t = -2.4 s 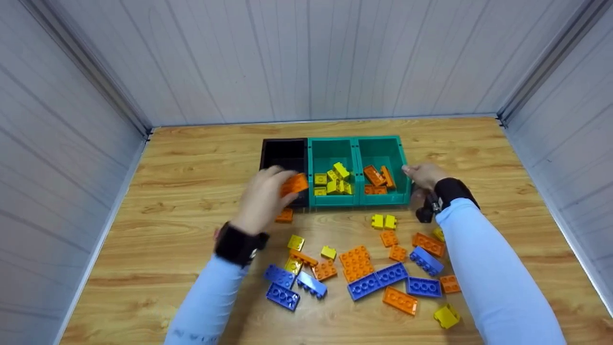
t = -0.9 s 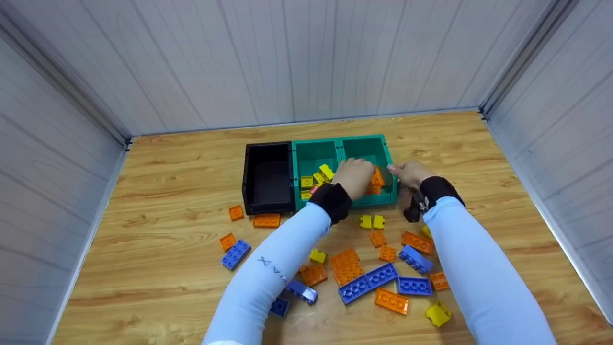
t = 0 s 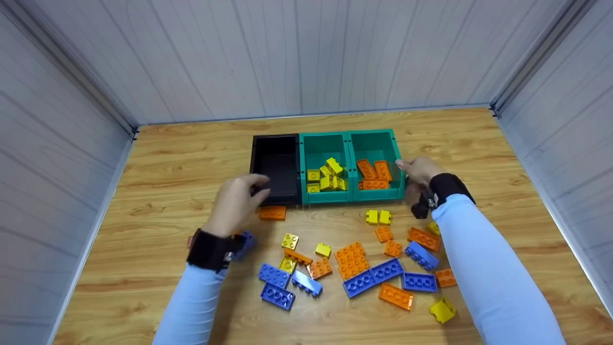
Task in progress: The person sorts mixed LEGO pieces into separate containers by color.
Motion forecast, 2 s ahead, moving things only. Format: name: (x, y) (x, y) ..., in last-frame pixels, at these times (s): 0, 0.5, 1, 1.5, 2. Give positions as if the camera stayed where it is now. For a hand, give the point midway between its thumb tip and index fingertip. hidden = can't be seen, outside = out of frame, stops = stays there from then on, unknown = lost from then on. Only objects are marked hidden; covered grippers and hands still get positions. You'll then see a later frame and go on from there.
small square orange LEGO plate: hidden (233, 235) (234, 234) (237, 234) (267, 198)

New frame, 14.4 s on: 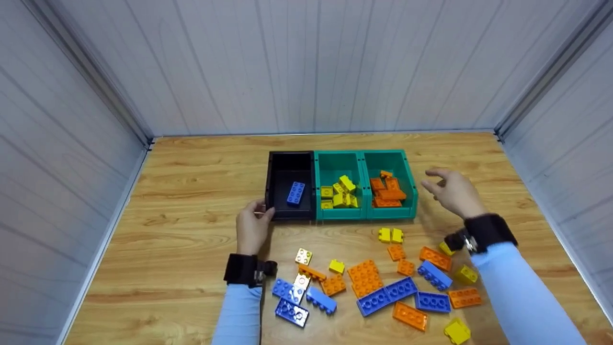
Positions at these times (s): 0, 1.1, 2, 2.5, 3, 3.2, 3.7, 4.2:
blue 2x4 LEGO brick: (435, 275) (433, 273) (309, 192) (285, 204) (288, 198) stops
right hand: (420, 178) (430, 273) (307, 192) (285, 197) (300, 223) (314, 256) (316, 302) (314, 307)

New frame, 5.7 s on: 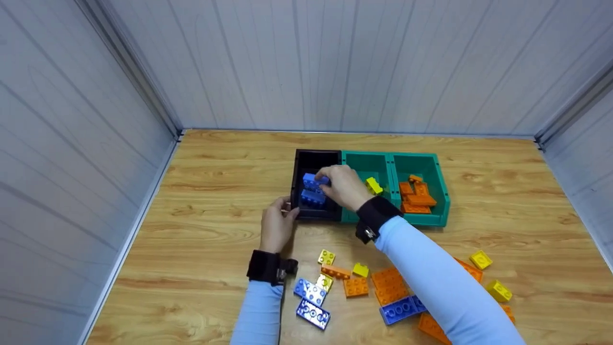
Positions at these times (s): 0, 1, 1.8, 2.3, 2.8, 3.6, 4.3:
flat blue 2x4 LEGO plate: (309, 291) (309, 291) (307, 290) (315, 287) (318, 287) (327, 226) hidden
right hand: (314, 183) (306, 279) (307, 306) (316, 298) (322, 295) (327, 234) (317, 190)

